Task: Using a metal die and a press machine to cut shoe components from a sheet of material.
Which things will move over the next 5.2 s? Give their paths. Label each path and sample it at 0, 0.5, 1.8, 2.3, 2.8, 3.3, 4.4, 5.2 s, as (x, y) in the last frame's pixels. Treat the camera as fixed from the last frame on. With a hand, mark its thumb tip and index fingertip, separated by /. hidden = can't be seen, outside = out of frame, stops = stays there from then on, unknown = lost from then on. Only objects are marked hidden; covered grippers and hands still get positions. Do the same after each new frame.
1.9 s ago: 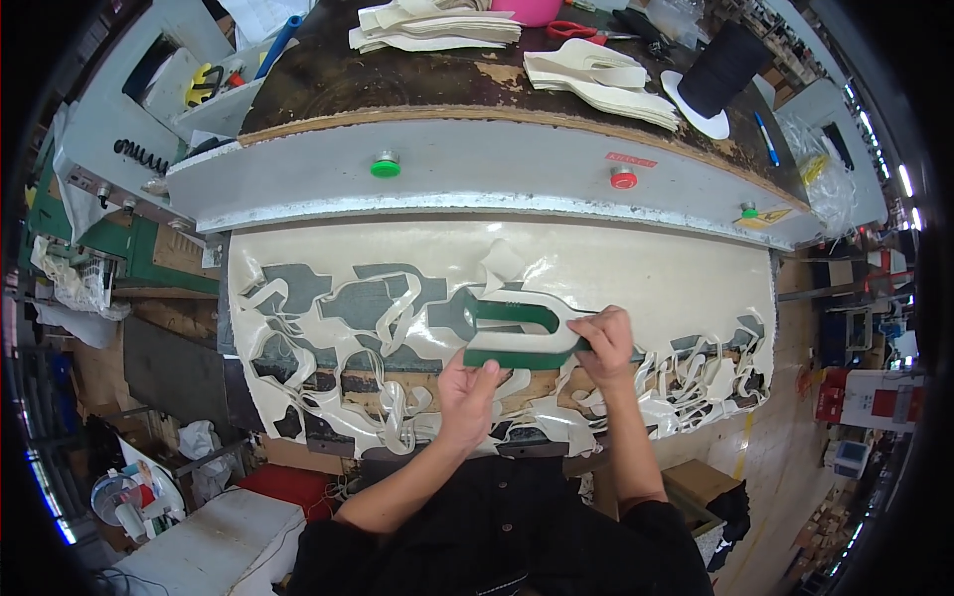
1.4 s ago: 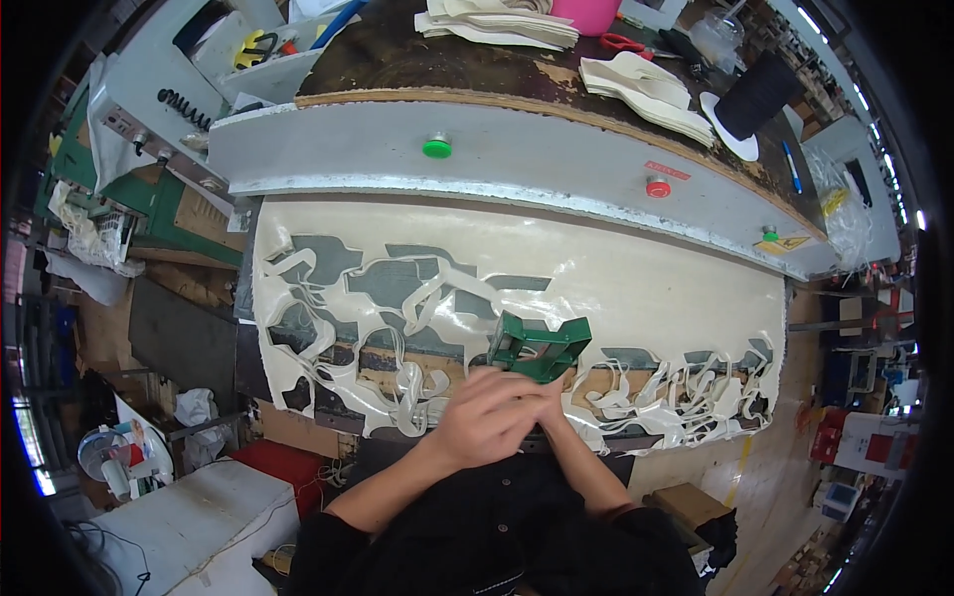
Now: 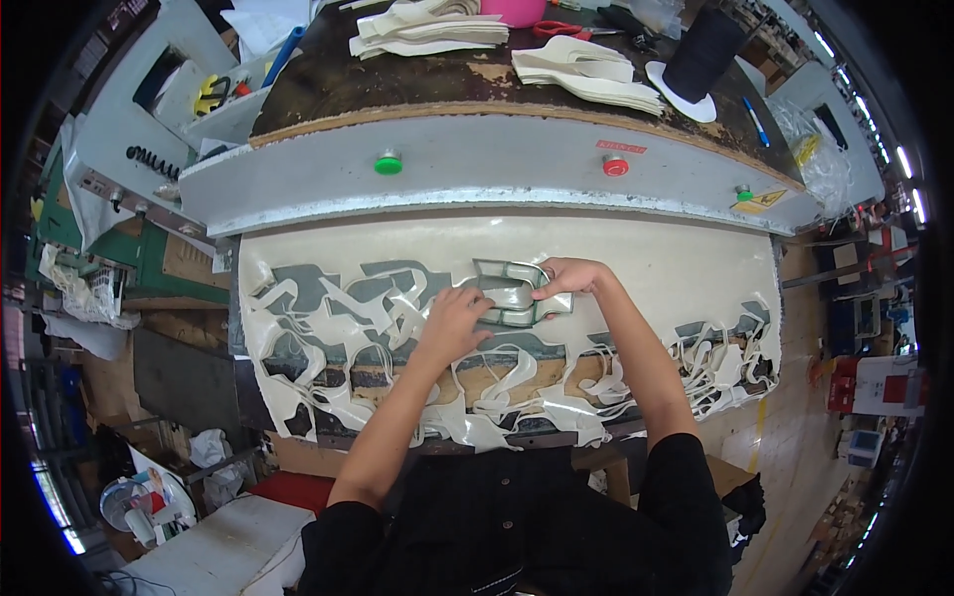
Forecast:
green metal cutting die: (516, 294) (514, 276) (514, 270) (520, 225) hidden hidden (526, 268) (436, 377)
large cream sheet with cutouts: (510, 326) (510, 326) (510, 326) (518, 277) (522, 241) (518, 245) (517, 324) (517, 324)
sliding press table with cutting board: (510, 378) (510, 378) (510, 378) (516, 326) (516, 284) (515, 287) (526, 379) (526, 379)
left hand: (487, 332)/(490, 301) (496, 316)/(488, 296) (483, 312)/(478, 299) (416, 223)/(403, 211) (386, 195)/(377, 220) (467, 360)/(456, 330) (563, 283)/(556, 258) (437, 380)/(418, 352)
right hand: (529, 300)/(519, 290) (547, 303)/(558, 260) (560, 289)/(569, 258) (528, 393)/(527, 372) (528, 371)/(532, 334) (529, 363)/(535, 334) (586, 276)/(586, 273) (446, 393)/(448, 352)

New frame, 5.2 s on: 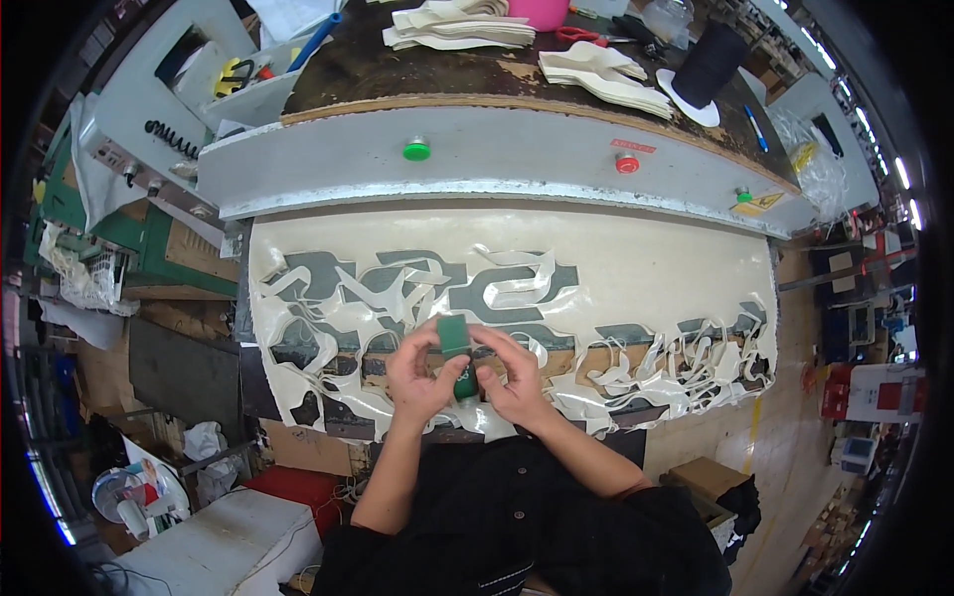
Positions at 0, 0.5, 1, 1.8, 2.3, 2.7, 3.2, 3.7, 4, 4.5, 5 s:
green metal cutting die: (458, 355) (433, 375) (367, 376) (432, 373) stops
cream U-shaped cut pieces: (382, 298) (382, 298) (382, 298) (382, 298) (382, 298) (382, 298) (382, 298) (404, 297) (378, 306) (410, 352) (501, 368)
bunch of cream U-shaped cut pieces: (474, 358) (474, 361) (623, 302) (589, 347) (600, 354) (609, 359) (621, 366) (621, 312) (533, 337) (420, 354) (516, 376)
left hand: (463, 353)/(445, 326) (437, 384)/(441, 372) (372, 400)/(363, 380) outside outside outside outside (389, 294)/(412, 288) (368, 307)/(371, 302) (406, 378)/(405, 366) (519, 383)/(501, 351)
right hand: (471, 366)/(475, 326) (488, 345)/(479, 340) (668, 302)/(659, 302) (603, 318)/(592, 312) (635, 299)/(614, 294) (638, 321)/(612, 321) (621, 375)/(603, 375) (619, 320)/(615, 308) (555, 337)/(548, 317) (413, 352)/(388, 343) (559, 358)/(518, 361)

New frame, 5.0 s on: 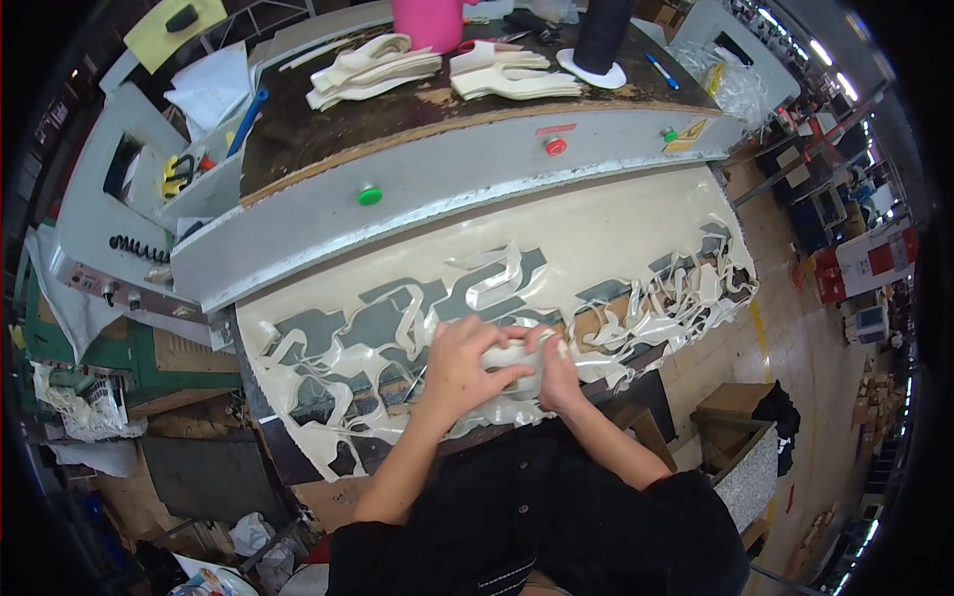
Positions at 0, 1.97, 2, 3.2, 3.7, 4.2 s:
bunch of cream U-shaped cut pieces: (522, 362) (682, 287) (688, 285) (644, 291) (672, 315) (687, 292)
left hand: (527, 367)/(501, 346) (687, 323)/(675, 334) (689, 326)/(677, 337) (614, 383)/(610, 393) (670, 344)/(672, 322) (688, 348)/(692, 340)
right hand: (552, 334)/(519, 350) (695, 269)/(675, 271) (699, 271)/(679, 273) (642, 267)/(629, 257) (678, 301)/(657, 306) (700, 263)/(674, 275)

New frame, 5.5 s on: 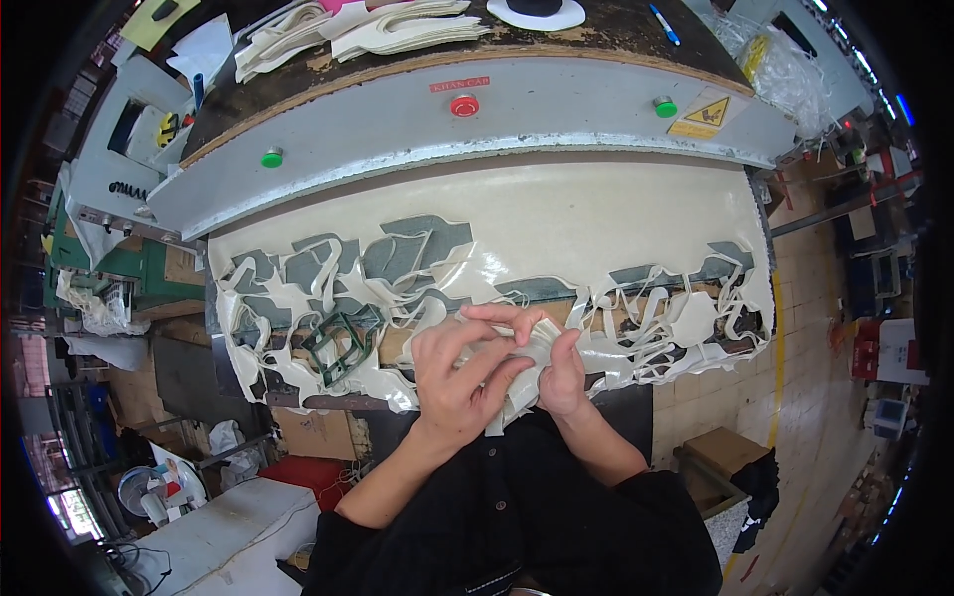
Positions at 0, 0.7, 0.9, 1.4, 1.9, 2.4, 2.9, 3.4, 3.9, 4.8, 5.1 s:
bunch of cream U-shaped cut pieces: (525, 365) (520, 367) (522, 363) (529, 291) (508, 280) (510, 288) (554, 265) (583, 273) (565, 275) (633, 259) (609, 269)
left hand: (527, 363)/(511, 340) (510, 353)/(508, 339) (502, 323)/(476, 307) (512, 339)/(498, 320) (503, 320)/(492, 293) (460, 318)/(473, 322) (472, 326)/(460, 297) (543, 334)/(528, 284) (502, 294)/(500, 264) (409, 328)/(407, 301) (412, 357)/(370, 296)
right hand: (585, 334)/(510, 343) (554, 335)/(490, 325) (510, 350)/(486, 290) (540, 238)/(525, 240) (539, 240)/(514, 256) (548, 231)/(529, 243) (588, 222)/(571, 239) (633, 216)/(633, 224) (638, 222)/(632, 228) (678, 226)/(660, 227) (653, 232)/(632, 235)

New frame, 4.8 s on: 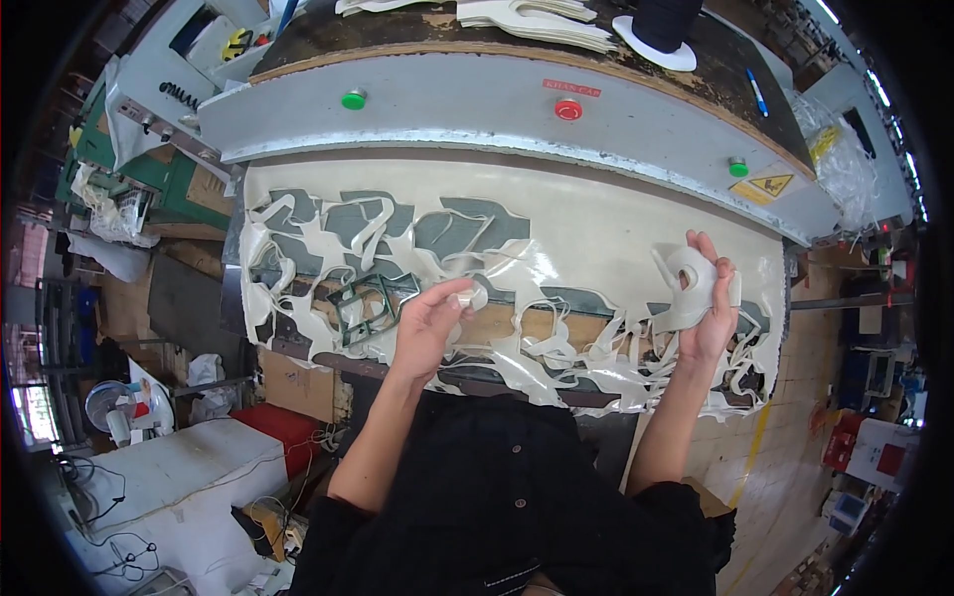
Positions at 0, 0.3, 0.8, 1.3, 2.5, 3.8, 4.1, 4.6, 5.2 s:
bunch of cream U-shaped cut pieces: (686, 288) (665, 291) (642, 304) (548, 295) (571, 273) (387, 65) outside outside outside
left hand: (458, 302)/(460, 274) (464, 331)/(433, 259) (283, 319)/(273, 306) (478, 317)/(471, 294) (528, 329)/(531, 321) (391, 20)/(391, 24) outside unknown
right hand: (730, 269)/(717, 265) (710, 268)/(693, 265) (683, 272)/(664, 275) (599, 234)/(577, 248) (649, 233)/(636, 250) (393, 56)/(380, 58) outside outside outside

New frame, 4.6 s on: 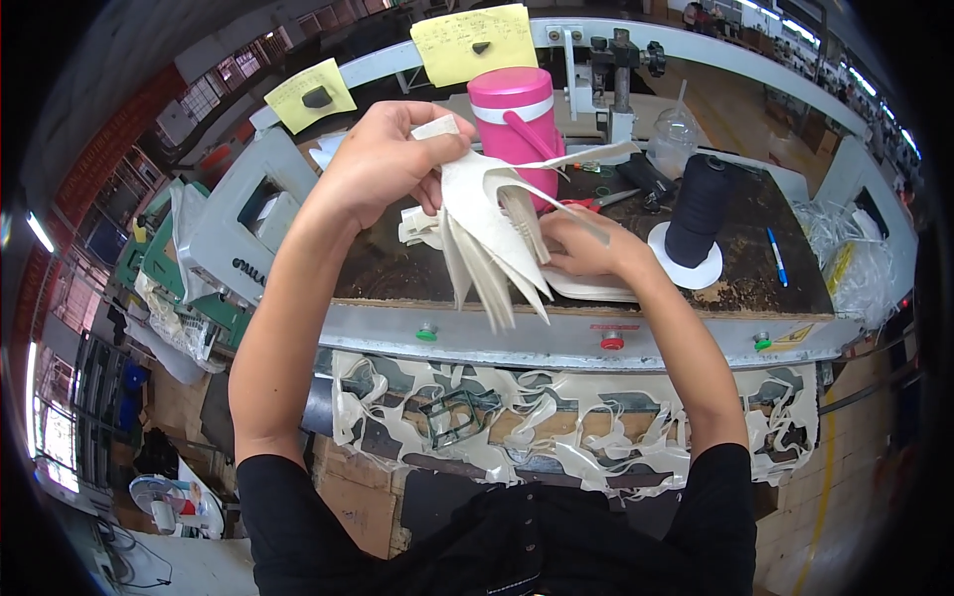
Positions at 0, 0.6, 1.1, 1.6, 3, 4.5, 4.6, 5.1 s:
bunch of cream U-shaped cut pieces: (484, 209) (474, 194) (507, 185) (639, 205) (582, 242) (576, 248) (572, 256) (579, 253)
left hand: (467, 138)/(470, 139) (463, 124)/(462, 120) (507, 133)/(502, 133) (598, 195)/(592, 191) (543, 267)/(545, 237) (607, 171)/(616, 169) (632, 159)/(640, 157) (519, 253)/(533, 246)
right hand: (546, 262)/(533, 240) (569, 260)/(572, 243) (564, 309)/(561, 274) (556, 338)/(562, 272) (589, 261)/(586, 208) (576, 300)/(583, 269) (575, 301)/(582, 267) (572, 312)/(578, 288)

